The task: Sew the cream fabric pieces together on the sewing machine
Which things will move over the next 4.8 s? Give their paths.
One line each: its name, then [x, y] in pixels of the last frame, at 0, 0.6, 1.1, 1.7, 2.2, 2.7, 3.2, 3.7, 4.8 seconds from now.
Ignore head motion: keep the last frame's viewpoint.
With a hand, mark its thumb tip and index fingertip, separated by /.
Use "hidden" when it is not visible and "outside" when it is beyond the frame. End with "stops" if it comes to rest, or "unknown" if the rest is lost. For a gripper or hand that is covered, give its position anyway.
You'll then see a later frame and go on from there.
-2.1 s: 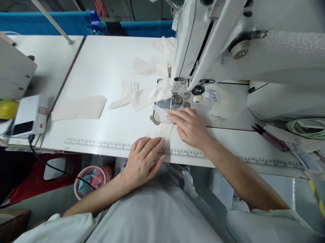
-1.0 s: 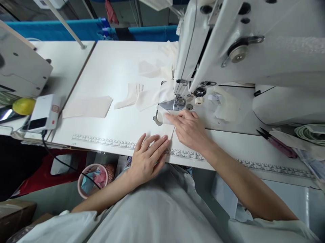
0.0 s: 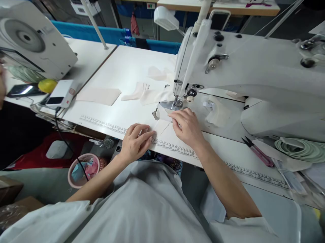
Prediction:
small curved cream fabric piece: [162, 123] [163, 121] [133, 116] [133, 119] [133, 118] [133, 115] [132, 114] [132, 114] [137, 113]
left hand: [149, 138]/[155, 132] [161, 145]/[167, 132] [132, 142]/[135, 130] [131, 148]/[135, 133] [131, 145]/[133, 129] [130, 138]/[131, 122] [121, 136]/[123, 122] [111, 137]/[115, 130] [130, 140]/[135, 126]
right hand: [173, 119]/[167, 117] [174, 122]/[164, 113] [167, 123]/[156, 114] [139, 120]/[128, 112] [141, 118]/[129, 109] [139, 117]/[127, 108] [141, 116]/[129, 106] [138, 124]/[127, 125] [147, 112]/[140, 110]

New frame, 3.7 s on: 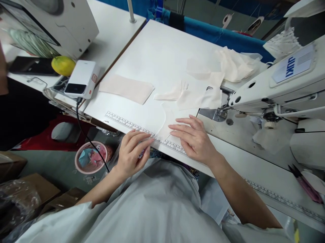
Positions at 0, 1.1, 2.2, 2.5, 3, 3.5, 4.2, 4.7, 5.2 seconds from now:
small curved cream fabric piece: [170, 120] [175, 119] [200, 129] [208, 127] stops
long sheer cream fabric panel: [127, 88] [127, 88] [127, 88] [127, 88] [127, 88] [127, 89] [132, 106] [146, 114] [155, 124]
left hand: [147, 147]/[155, 141] [168, 153]/[177, 139] [205, 163]/[207, 144] [213, 159]/[214, 141] [211, 157]/[216, 141] [138, 97]/[140, 98] [142, 101]/[143, 99] [162, 124]/[163, 125] [171, 155]/[177, 137]
right hand: [182, 136]/[168, 135] [194, 123]/[183, 119] [212, 127]/[210, 130] [229, 128]/[225, 124] [219, 135]/[216, 126] [227, 133]/[223, 124] [231, 129]/[226, 119] [235, 132]/[229, 121] [236, 137]/[228, 128]

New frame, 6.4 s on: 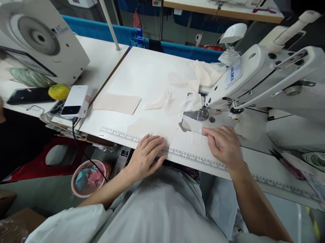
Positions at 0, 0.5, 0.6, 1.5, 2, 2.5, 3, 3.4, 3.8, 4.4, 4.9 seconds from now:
long sheer cream fabric panel: [152, 129] [152, 129] [152, 130] [146, 132] [143, 131] [145, 130] [143, 130] [143, 129] [143, 130] [141, 130] [149, 133]
left hand: [164, 156]/[168, 145] [165, 156]/[170, 144] [165, 157]/[170, 145] [138, 148]/[140, 135] [136, 149]/[139, 136] [128, 145]/[132, 135] [135, 143]/[137, 129] [136, 147]/[138, 134] [136, 146]/[137, 133] [131, 147]/[132, 138] [129, 138]/[129, 135]
right hand: [209, 136]/[200, 131] [187, 139]/[173, 129] [187, 137]/[174, 127] [153, 133]/[138, 122] [150, 130]/[139, 119] [160, 129]/[148, 120] [149, 127]/[138, 118] [152, 125]/[139, 116] [148, 130]/[136, 121] [155, 128]/[147, 121] [166, 145]/[165, 143]

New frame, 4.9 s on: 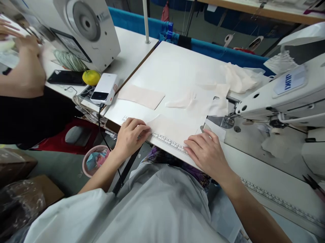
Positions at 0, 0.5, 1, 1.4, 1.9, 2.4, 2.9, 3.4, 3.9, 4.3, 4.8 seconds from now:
long sheer cream fabric panel: [173, 130] [176, 131] [173, 133] [179, 138] [177, 137] [178, 146] [166, 125] [163, 134] [182, 136] [194, 138] [209, 136]
left hand: [150, 132]/[150, 129] [159, 141]/[163, 136] [178, 158]/[185, 147] [176, 157]/[181, 158] [179, 153]/[184, 154] [184, 133]/[182, 134] [161, 108]/[160, 105] [147, 123]/[150, 120] [187, 128]/[180, 127] [203, 133]/[199, 131] [228, 130]/[222, 131]
right hand: [186, 146]/[185, 144] [192, 146]/[189, 142] [215, 154]/[210, 150] [204, 172]/[191, 169] [195, 169]/[182, 163] [199, 160]/[188, 151] [196, 146]/[189, 140] [203, 149]/[199, 142] [212, 159]/[205, 151] [207, 152]/[197, 149] [230, 152]/[218, 146]

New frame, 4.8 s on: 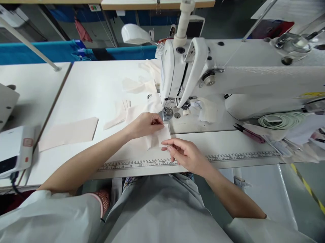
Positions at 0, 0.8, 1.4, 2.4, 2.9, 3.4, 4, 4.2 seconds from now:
long sheer cream fabric panel: [150, 140] [155, 135] [155, 136] [152, 135] [144, 127] [147, 135] [150, 133] [151, 132]
left hand: [164, 126]/[161, 128] [164, 122]/[163, 124] [165, 122]/[162, 124] [160, 122]/[157, 120] [138, 121]/[135, 118] [153, 137]/[154, 138] [154, 138]/[155, 140] [156, 139]/[156, 140]
right hand: [168, 147]/[162, 146] [168, 143]/[163, 145] [168, 143]/[163, 148] [168, 131]/[166, 124] [171, 129]/[165, 124] [174, 128]/[165, 124] stops

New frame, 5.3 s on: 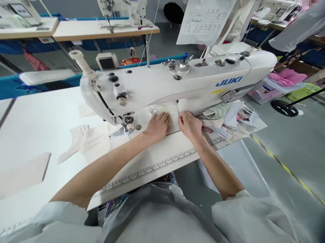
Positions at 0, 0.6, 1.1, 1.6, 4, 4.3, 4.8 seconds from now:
small sheer cream fabric piece: [173, 120] [155, 151] [152, 159] [187, 167] [214, 147] [239, 183] [159, 197]
small white fabric scrap: hidden hidden hidden hidden [200, 165] [238, 170] [193, 128]
left hand: [168, 125]/[170, 118] [155, 132]/[168, 137] [154, 148]/[158, 146] [182, 161]/[175, 164] [209, 144]/[207, 142] [239, 184]/[229, 179] [152, 192]/[150, 190]
right hand: [181, 117]/[181, 118] [170, 167]/[167, 170] [159, 151]/[158, 151] [203, 172]/[196, 167] [197, 169]/[198, 166] [232, 186]/[234, 176] [195, 137]/[188, 131]

